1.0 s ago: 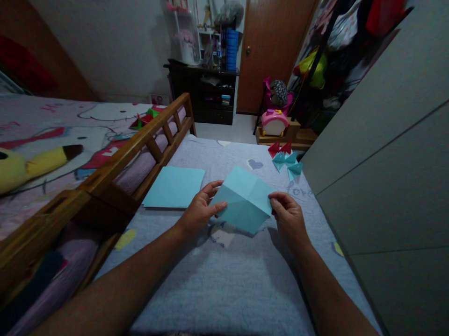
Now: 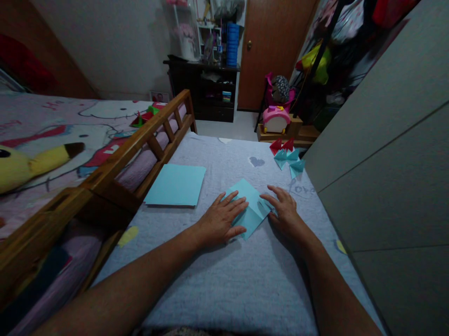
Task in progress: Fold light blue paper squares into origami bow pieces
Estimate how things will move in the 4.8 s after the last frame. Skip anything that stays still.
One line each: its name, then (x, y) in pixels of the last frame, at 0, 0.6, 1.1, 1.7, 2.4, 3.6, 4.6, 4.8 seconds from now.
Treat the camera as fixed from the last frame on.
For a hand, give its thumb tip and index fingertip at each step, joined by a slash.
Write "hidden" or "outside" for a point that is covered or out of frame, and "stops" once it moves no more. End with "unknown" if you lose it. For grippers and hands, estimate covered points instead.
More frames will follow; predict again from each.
left hand: (245, 231)/(250, 207) (238, 249)/(244, 195) (232, 209)/(236, 205) (236, 212)/(248, 200) (247, 244)/(250, 213) (247, 238)/(248, 208) (247, 232)/(247, 209) (246, 233)/(248, 209)
right hand: (273, 212)/(260, 198) (262, 214)/(252, 211) (264, 207)/(260, 208) (261, 206)/(255, 204) stops

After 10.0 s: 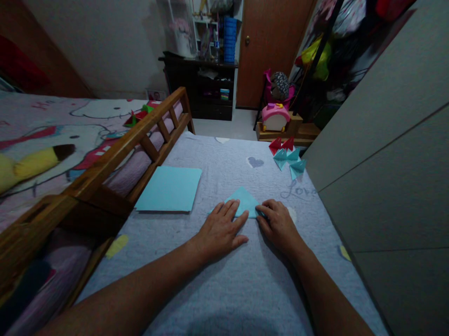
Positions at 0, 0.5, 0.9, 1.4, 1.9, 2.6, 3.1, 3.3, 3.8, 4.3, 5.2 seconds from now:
light blue origami paper square: (243, 203) (243, 202) (243, 202) (244, 203) (244, 203) (244, 203) (244, 202) (242, 202) (240, 201) (241, 201) (242, 214)
left hand: (246, 239)/(248, 213) (246, 239)/(248, 213) (246, 239)/(248, 213) (246, 239)/(248, 213) (246, 239)/(248, 213) (247, 238)/(248, 212) (247, 238)/(248, 211) (248, 238)/(247, 211) (248, 239)/(247, 211) (244, 227)/(244, 213) (236, 207)/(236, 205)
right hand: (259, 217)/(255, 212) (259, 217)/(254, 214) (258, 218)/(254, 213) (259, 217)/(255, 211) (259, 217)/(255, 211) (259, 215)/(255, 210) (257, 205)/(251, 198) (249, 194)/(244, 189) (248, 196)/(246, 193) (248, 200)/(251, 196) (248, 211)/(250, 211)

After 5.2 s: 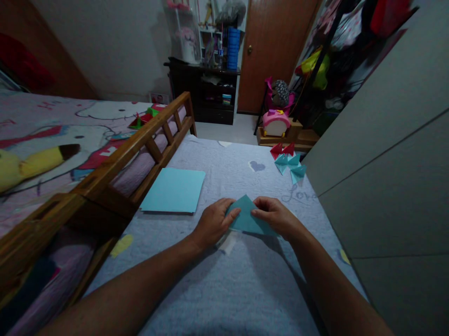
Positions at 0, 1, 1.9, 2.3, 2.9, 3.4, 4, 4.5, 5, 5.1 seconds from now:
light blue origami paper square: (245, 217) (243, 222) (243, 222) (242, 222) (243, 222) (241, 225) (238, 224) (240, 220) (233, 222) (231, 223)
left hand: (239, 209)/(239, 207) (239, 212)/(235, 222) (239, 212)/(234, 223) (239, 212)/(233, 223) (239, 212)/(232, 223) (236, 211)/(233, 220) (232, 211)/(228, 212) (235, 228)/(234, 231) (230, 270)/(224, 234) (221, 268)/(217, 234)
right hand: (251, 213)/(252, 213) (247, 212)/(252, 218) (247, 211)/(253, 219) (247, 211)/(253, 219) (247, 211)/(254, 219) (249, 213)/(242, 211) (244, 218)/(239, 220) (243, 224)/(240, 219) (241, 228)/(240, 219) (241, 229)/(239, 219)

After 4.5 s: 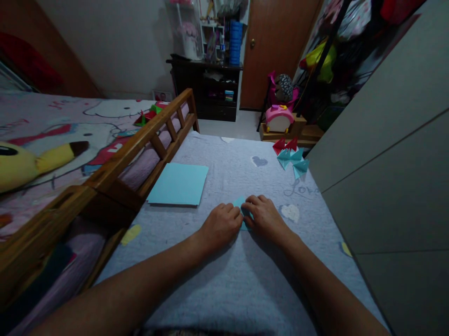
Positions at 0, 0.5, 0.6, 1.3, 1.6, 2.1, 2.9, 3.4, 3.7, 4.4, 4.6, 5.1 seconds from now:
light blue origami paper square: (242, 213) (235, 215) (234, 216) (233, 214) (233, 215) (241, 216) (241, 215) (240, 212) (244, 201) (246, 191) (248, 194) (243, 204)
left hand: (237, 221)/(236, 224) (232, 260)/(226, 226) (224, 258)/(220, 226) (220, 241)/(227, 226) (213, 244)/(220, 229) (207, 243)/(212, 230) (222, 232)/(223, 213) (221, 225)/(223, 224) (223, 215)/(228, 210) (225, 206)/(229, 203) (224, 208)/(230, 204) (223, 211)/(230, 199)
right hand: (245, 217)/(242, 212) (243, 221)/(242, 212) (243, 221)/(242, 212) (226, 220)/(238, 210) (235, 223)/(239, 197) (266, 226)/(268, 201) (260, 224)/(261, 212) (262, 215)/(262, 216) (271, 211)/(270, 211) (276, 206)/(273, 202) (274, 211)/(267, 205) (266, 227)/(247, 212)

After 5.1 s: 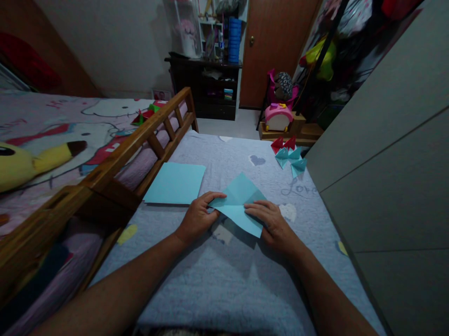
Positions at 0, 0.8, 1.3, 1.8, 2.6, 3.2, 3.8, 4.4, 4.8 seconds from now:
light blue origami paper square: (240, 203) (238, 211) (238, 212) (240, 212) (241, 210) (242, 208) (242, 209) (245, 207) (244, 204)
left hand: (219, 210)/(226, 198) (222, 209)/(227, 195) (225, 212)/(230, 194) (226, 214)/(234, 196) (233, 215)/(237, 205) (229, 207)/(230, 205) (226, 206)/(229, 206) (227, 208)/(229, 204) (226, 205)/(225, 202)
right hand: (263, 227)/(243, 211) (249, 235)/(235, 216) (255, 232)/(237, 217) (249, 230)/(234, 211) (246, 236)/(231, 214) (267, 212)/(262, 191) (263, 210)/(257, 208) (258, 208)/(258, 198) (267, 220)/(255, 200)

